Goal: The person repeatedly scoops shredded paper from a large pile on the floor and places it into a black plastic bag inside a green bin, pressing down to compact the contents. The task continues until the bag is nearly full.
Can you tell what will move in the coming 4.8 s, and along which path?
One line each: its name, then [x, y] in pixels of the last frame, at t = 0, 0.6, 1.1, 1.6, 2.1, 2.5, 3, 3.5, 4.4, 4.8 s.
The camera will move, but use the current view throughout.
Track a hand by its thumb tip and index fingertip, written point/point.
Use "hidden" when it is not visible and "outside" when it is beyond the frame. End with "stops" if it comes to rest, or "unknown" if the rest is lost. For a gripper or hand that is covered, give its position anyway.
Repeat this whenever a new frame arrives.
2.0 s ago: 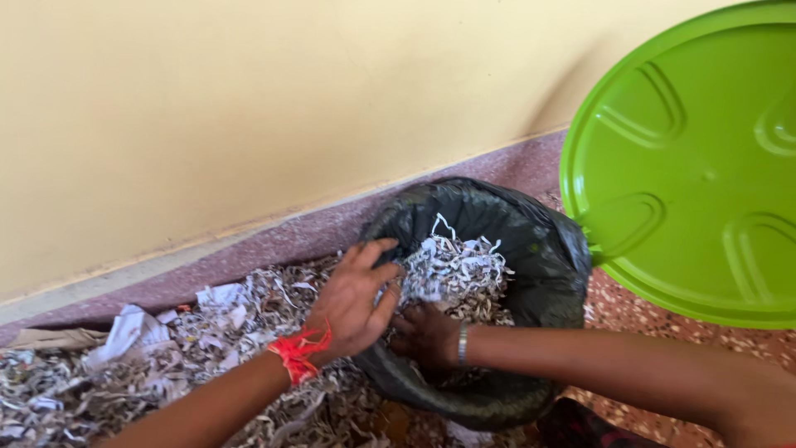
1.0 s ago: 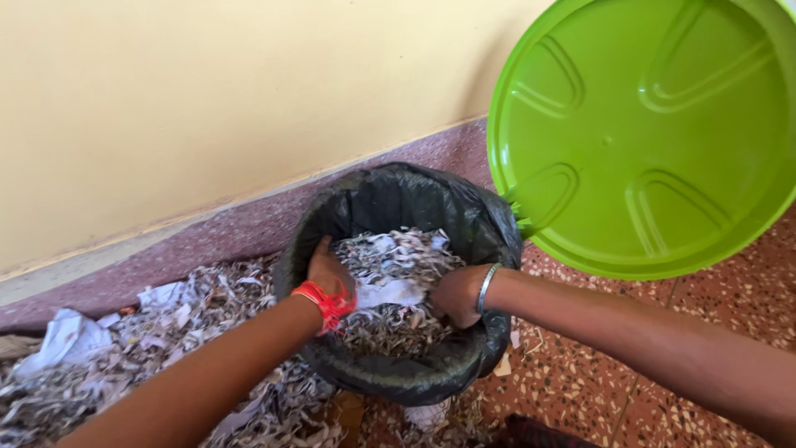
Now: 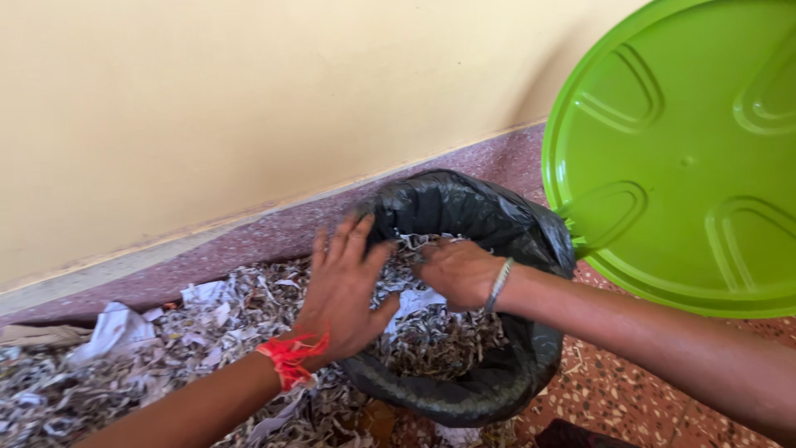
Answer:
wad of shredded paper: [429, 305] [428, 308] [422, 307] [426, 304] [419, 306] [415, 307] [397, 275] stops
left hand: [396, 297]/[389, 249] [388, 295]/[384, 229] [383, 294]/[380, 232] [383, 297]/[382, 234] [381, 298]/[379, 237] [388, 287]/[362, 213] [313, 311]/[283, 230] [175, 363]/[125, 276] outside/[16, 364] [67, 421]/[79, 399]
right hand: [456, 305]/[418, 273] [429, 318]/[384, 278] [440, 273]/[399, 255] [423, 279]/[401, 267] [449, 291]/[438, 279] [458, 305]/[450, 293] [335, 324]/[342, 224] [210, 379]/[190, 280] [150, 392]/[84, 354] [185, 335]/[163, 340]

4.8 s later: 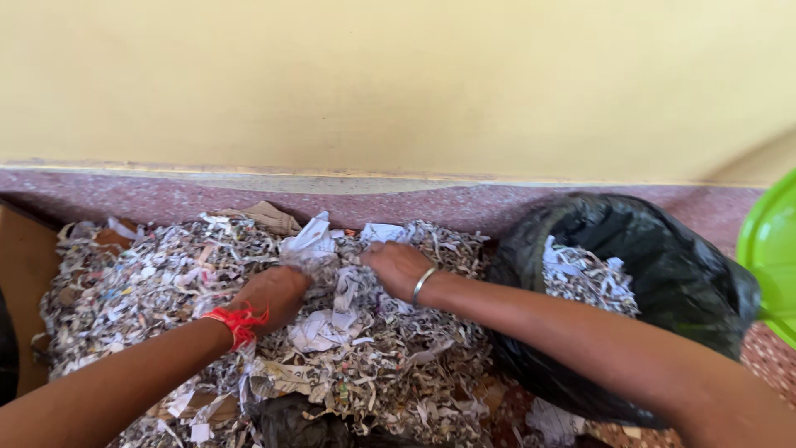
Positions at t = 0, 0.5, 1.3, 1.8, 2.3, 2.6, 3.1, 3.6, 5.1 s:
handful of shredded paper: hidden hidden [374, 288] [361, 285] [353, 289] [356, 284] [384, 270] [421, 250] [698, 259]
left hand: [295, 295]/[303, 283] [332, 310]/[327, 260] [360, 300]/[358, 287] [332, 319]/[351, 266] [316, 299]/[321, 294] [318, 291]/[324, 292] [343, 277]/[359, 265] [371, 257]/[389, 240] [637, 238]/[669, 223]
right hand: [388, 267]/[369, 264] [418, 326]/[400, 261] [406, 290]/[388, 292] [407, 334]/[372, 267] [397, 296]/[378, 282] [399, 287]/[383, 283] [445, 268]/[409, 254] [477, 252]/[443, 228] [742, 254]/[732, 229]

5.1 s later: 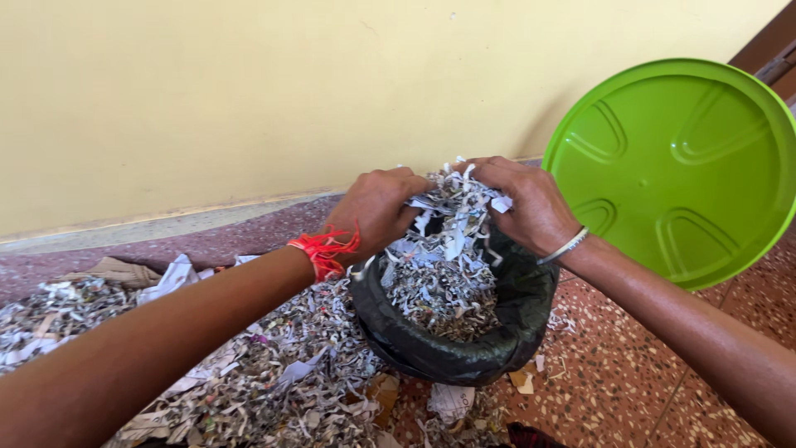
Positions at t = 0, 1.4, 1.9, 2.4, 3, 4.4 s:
handful of shredded paper: [455, 212] [433, 272] [436, 275] [425, 297] [439, 275] hidden
left hand: [413, 206]/[432, 188] [389, 246]/[385, 206] [394, 247]/[390, 205] [389, 249]/[387, 206] [389, 248]/[389, 204] [239, 287]/[226, 226]
right hand: [481, 200]/[465, 183] [428, 323]/[407, 315] [415, 334]/[402, 320] [448, 321]/[401, 256] [417, 331]/[389, 286] [339, 320]/[305, 245]

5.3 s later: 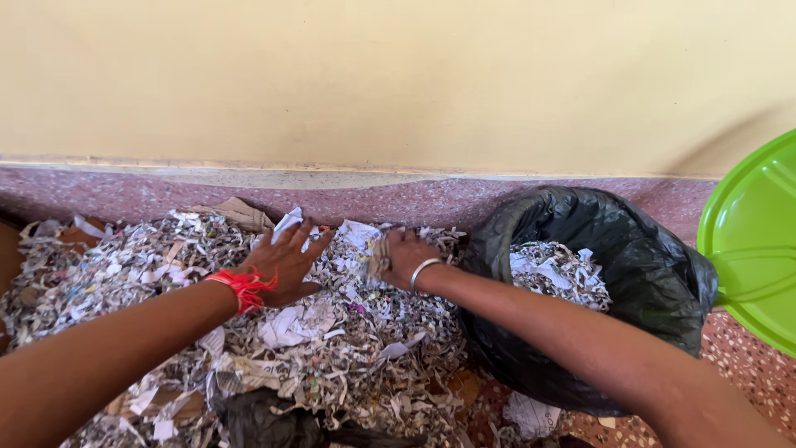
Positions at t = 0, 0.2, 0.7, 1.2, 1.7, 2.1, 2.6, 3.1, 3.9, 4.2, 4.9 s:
handful of shredded paper with cardboard scrap: [378, 259] [372, 277] [361, 288] [369, 292] [362, 316] [360, 279] [366, 226] [403, 197] [536, 187] [611, 193] [647, 305]
left hand: [319, 290]/[327, 229] [324, 291]/[334, 233] [332, 277]/[340, 255] [335, 314]/[343, 287] [340, 317]/[344, 292] [341, 279]/[343, 256] [338, 228]/[338, 219] [356, 202]/[373, 193] [486, 186]/[500, 179] [564, 188]/[580, 180] [629, 321]/[627, 304]
right hand: [384, 278]/[398, 242] [393, 286]/[379, 282] [373, 301]/[369, 292] [383, 325]/[400, 279] [383, 335]/[376, 310] [380, 289]/[378, 277] [397, 226]/[396, 215] [438, 205]/[444, 191] [573, 192]/[574, 178] [650, 203]/[653, 187] [666, 301]/[659, 283]

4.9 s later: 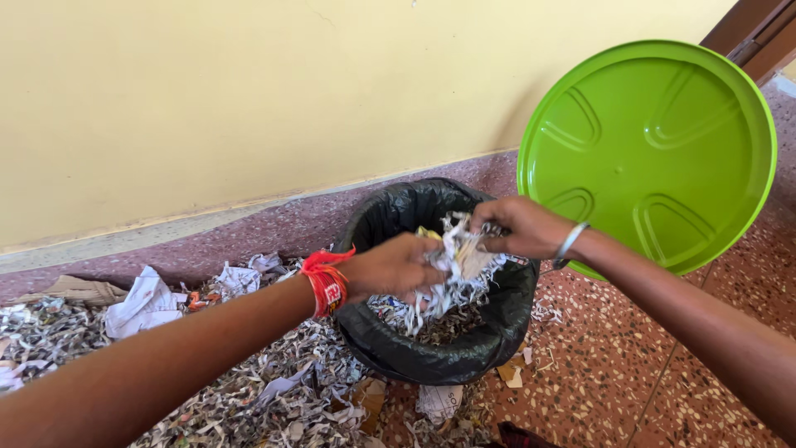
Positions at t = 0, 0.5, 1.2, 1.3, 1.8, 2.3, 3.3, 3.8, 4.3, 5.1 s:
handful of shredded paper with cardboard scrap: [458, 259] [422, 276] [427, 288] [427, 289] [426, 286] [411, 278] hidden hidden hidden hidden
left hand: [446, 277]/[451, 263] [401, 269]/[410, 259] [374, 288]/[385, 279] [370, 287]/[382, 280] [371, 285]/[384, 279] [375, 272]/[378, 226] [383, 279]/[379, 228] [376, 334]/[380, 233] [383, 334]/[386, 235] [376, 334]/[380, 243]
right hand: [483, 250]/[475, 237] [439, 305]/[436, 281] [466, 344]/[449, 337] [466, 340]/[446, 329] [456, 321]/[455, 314] [438, 309]/[419, 256] [409, 333]/[371, 307] [445, 329]/[412, 267] [432, 312]/[419, 279] [468, 308]/[467, 304]

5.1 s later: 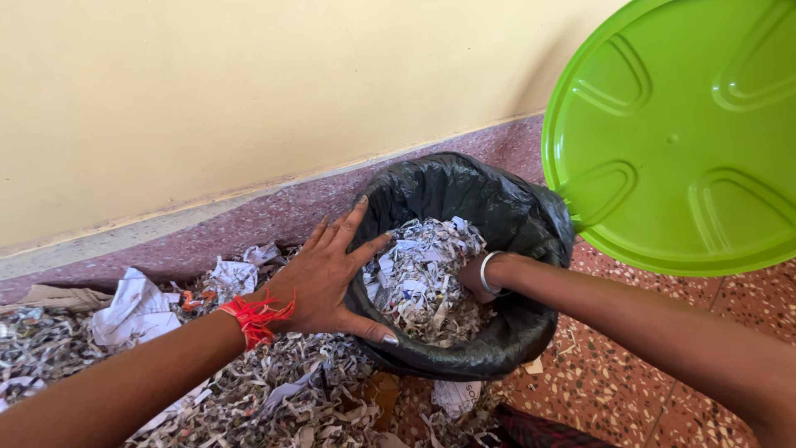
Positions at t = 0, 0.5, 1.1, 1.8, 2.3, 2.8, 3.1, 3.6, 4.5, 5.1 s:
small clump of shredded paper: hidden hidden hidden hidden hidden hidden [186, 319] [186, 319] [203, 330] [215, 297]
left hand: [383, 343]/[386, 234] [387, 343]/[383, 225] [387, 342]/[383, 227] [373, 323]/[365, 222] [344, 319]/[336, 231] [234, 321]/[215, 235] [151, 348]/[120, 264] [72, 381]/[37, 297] [201, 376]/[197, 326] [221, 330]/[204, 267]
right hand: [485, 295]/[483, 289] [462, 277]/[437, 237] [413, 330]/[377, 300] [401, 282]/[385, 239] [365, 295]/[352, 221] [301, 297]/[275, 228] [248, 323]/[210, 260] [221, 341]/[173, 292] [242, 322]/[216, 324] [264, 318]/[241, 275]

